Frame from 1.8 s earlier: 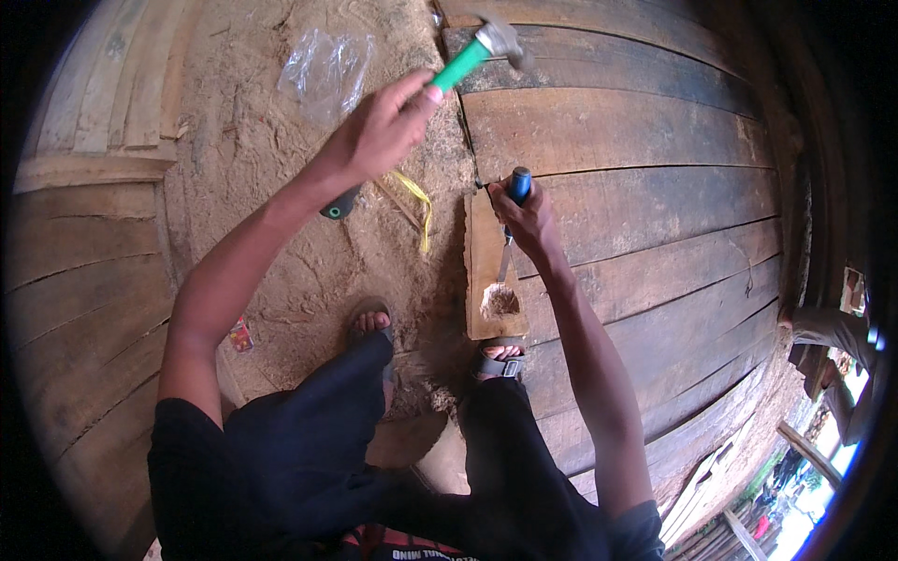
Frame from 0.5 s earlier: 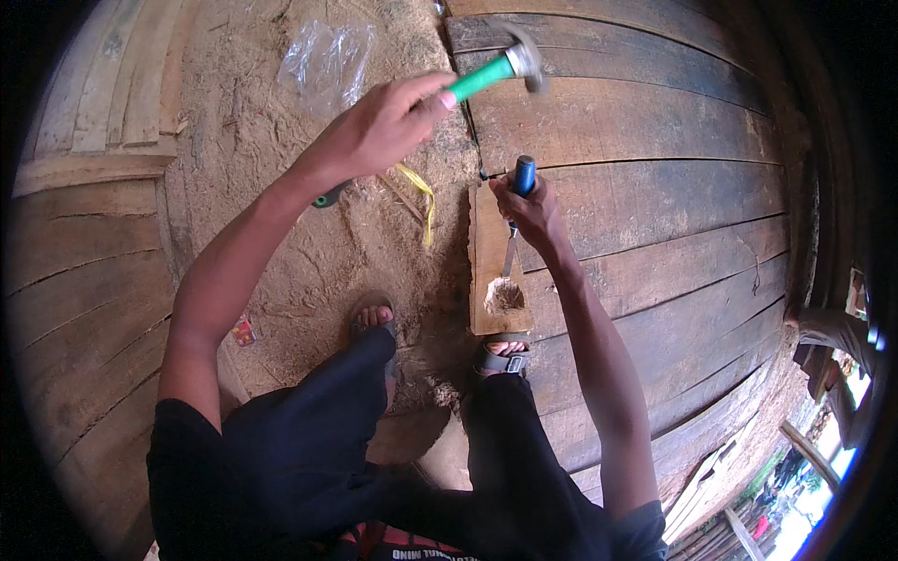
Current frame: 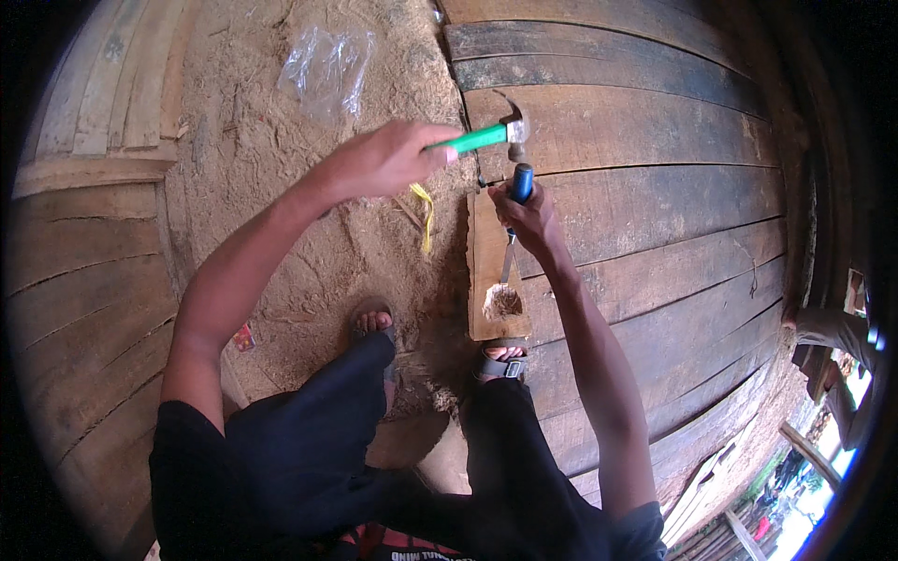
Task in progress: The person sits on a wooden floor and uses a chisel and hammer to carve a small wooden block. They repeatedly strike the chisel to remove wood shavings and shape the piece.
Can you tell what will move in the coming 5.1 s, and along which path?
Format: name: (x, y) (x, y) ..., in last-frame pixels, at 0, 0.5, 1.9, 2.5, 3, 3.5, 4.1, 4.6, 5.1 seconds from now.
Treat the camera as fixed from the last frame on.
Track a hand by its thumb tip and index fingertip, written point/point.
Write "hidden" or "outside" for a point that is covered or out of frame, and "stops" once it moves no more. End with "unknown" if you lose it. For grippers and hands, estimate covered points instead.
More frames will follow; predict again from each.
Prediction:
green-handled claw hammer: (455, 144) (463, 103) (458, 108) (458, 116) (462, 151) (451, 103) (453, 110) (457, 169) (455, 135)
blue-handled chisel: (515, 220) (518, 221) (516, 221) (519, 221) (513, 225) (524, 240) stops
left hand: (454, 152)/(459, 134) (459, 124)/(461, 107) (453, 123)/(455, 106) (459, 128)/(455, 110) (459, 167)/(458, 155) (447, 115)/(449, 114) (447, 130)/(447, 110) (448, 188)/(442, 176) (452, 161)/(449, 150)
right hand: (495, 189)/(503, 206) (496, 193)/(504, 206) (494, 195)/(501, 205) (496, 190)/(507, 206) (486, 199)/(499, 210) (502, 203)/(509, 214) (493, 203)/(502, 217) stops

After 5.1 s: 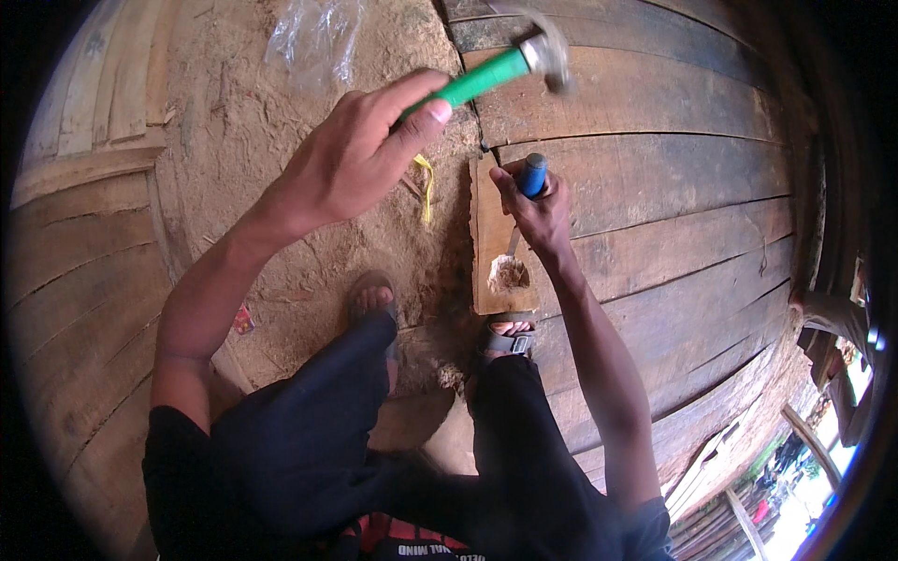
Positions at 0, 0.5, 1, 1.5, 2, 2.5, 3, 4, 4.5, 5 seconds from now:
green-handled claw hammer: (449, 94) (465, 127) (441, 65) (472, 138) (441, 73) (454, 101) (456, 97) (454, 91) (490, 116) (499, 146)
blue-handled chisel: (523, 206) (526, 205) (520, 200) (525, 206) (516, 202) (547, 204) (547, 210) (552, 211) (547, 209) (544, 212)
left hand: (446, 122)/(443, 112) (451, 126)/(435, 138) (436, 90)/(424, 122) (465, 144)/(438, 165) (430, 82)/(421, 120) (444, 107)/(420, 135) (446, 101)/(423, 130) (441, 98)/(421, 126) (477, 125)/(462, 119) (488, 157)/(455, 162)
right hand: (494, 173)/(501, 184) (499, 170)/(504, 181) (496, 169)/(500, 181) (501, 169)/(505, 184) (493, 173)/(496, 183) (528, 166)/(528, 178) (533, 169)/(531, 180) (539, 170)/(538, 179) (533, 168)/(534, 182) (526, 171)/(529, 189)

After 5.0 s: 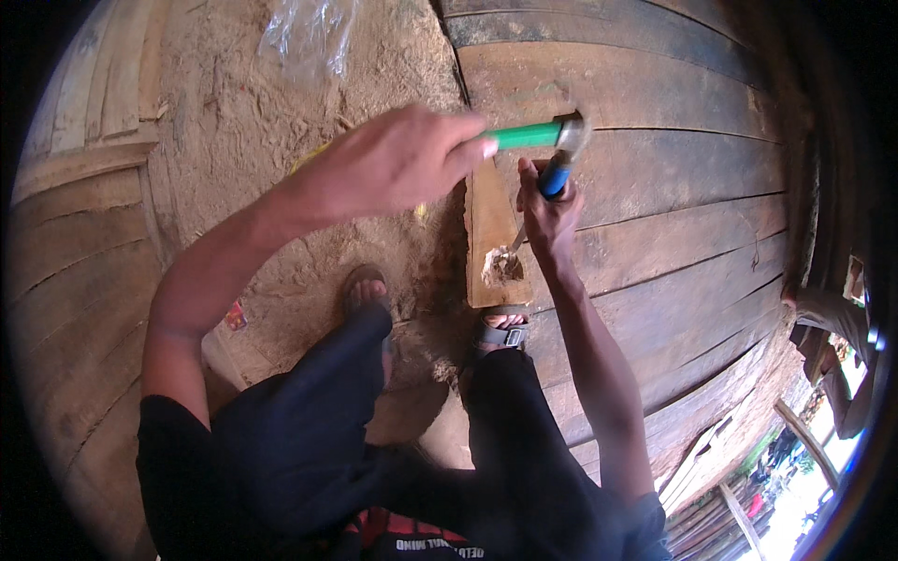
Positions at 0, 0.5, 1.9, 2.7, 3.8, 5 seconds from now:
green-handled claw hammer: (497, 139) (513, 81) (532, 87) (536, 69) (513, 107) (539, 65)
left hand: (486, 150)/(453, 155) (510, 104)/(511, 71) (530, 95)/(476, 116) (535, 71)/(479, 95) (506, 101)/(461, 121) (535, 73)/(483, 99)

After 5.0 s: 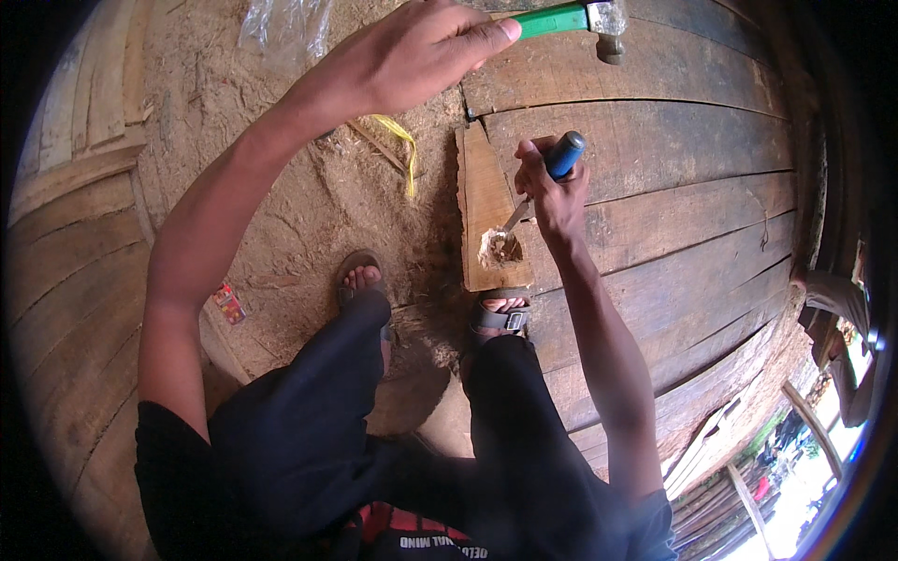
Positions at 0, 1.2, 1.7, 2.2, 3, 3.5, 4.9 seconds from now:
green-handled claw hammer: (521, 25) (515, 20) (515, 22) (513, 22) (494, 62) (488, 96) (464, 97)
blue-handled chisel: (540, 182) (546, 186) (544, 186) (541, 188) (534, 178) (530, 179) (520, 179)
left hand: (516, 35)/(460, 67) (508, 35)/(452, 69) (512, 33)/(455, 69) (510, 30)/(453, 70) (486, 83)/(444, 101) (478, 106)/(440, 101) (462, 111)/(420, 128)
right hand: (524, 143)/(523, 160) (528, 149)/(527, 167) (526, 150)/(525, 168) (522, 154)/(521, 171) (513, 145)/(516, 167) (505, 147)/(509, 165) (497, 148)/(500, 165)

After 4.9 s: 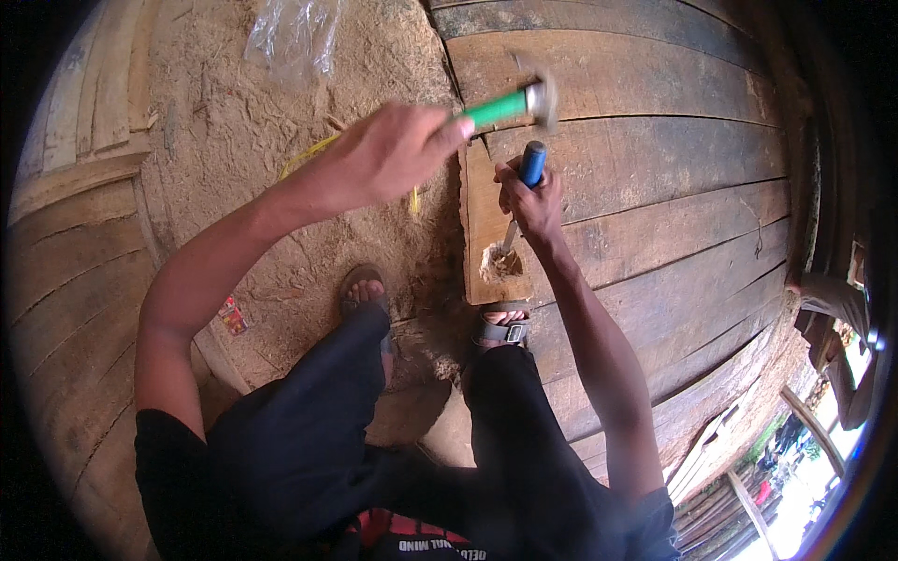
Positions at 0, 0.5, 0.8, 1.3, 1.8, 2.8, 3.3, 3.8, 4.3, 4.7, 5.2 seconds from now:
green-handled claw hammer: (471, 118) (482, 112) (495, 96) (484, 116) (476, 104) (467, 114) (457, 101) (453, 89) (505, 62) (496, 90) (509, 78)
left hand: (471, 131)/(429, 146) (477, 126)/(432, 153) (487, 109)/(441, 134) (482, 120)/(440, 141) (480, 117)/(439, 138) (469, 123)/(436, 140) (460, 108)/(433, 137) (452, 95)/(440, 110) (508, 80)/(492, 93) (496, 92)/(479, 98) (507, 88)/(485, 98)

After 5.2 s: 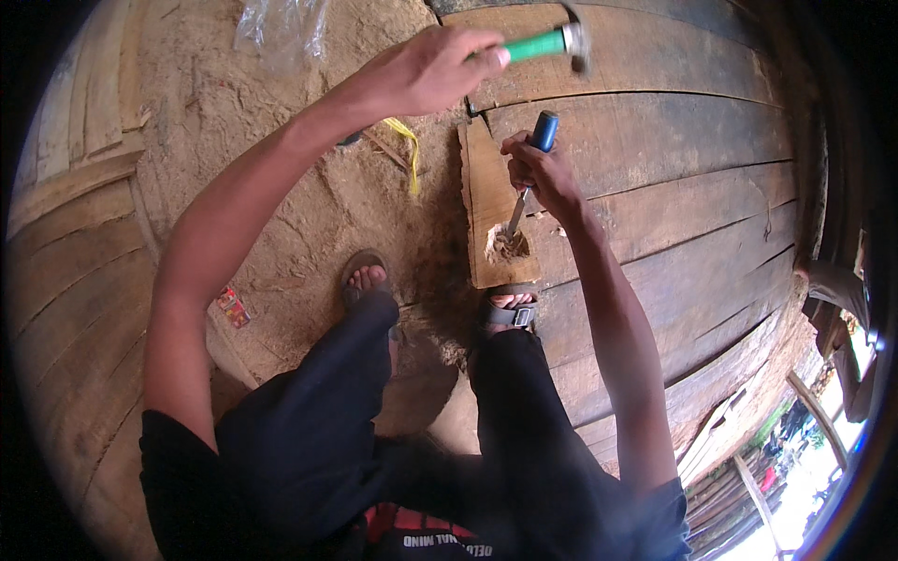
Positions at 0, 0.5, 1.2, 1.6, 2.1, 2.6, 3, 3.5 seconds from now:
green-handled claw hammer: (505, 52) (494, 85) (495, 70) (485, 45) (488, 58) (487, 90) (478, 63) (438, 98)
left hand: (503, 63)/(481, 75) (497, 92)/(476, 92) (489, 75)/(476, 84) (485, 58)/(477, 64) (486, 71)/(477, 69) (487, 84)/(479, 84) (479, 72)/(472, 78) (453, 105)/(439, 110)

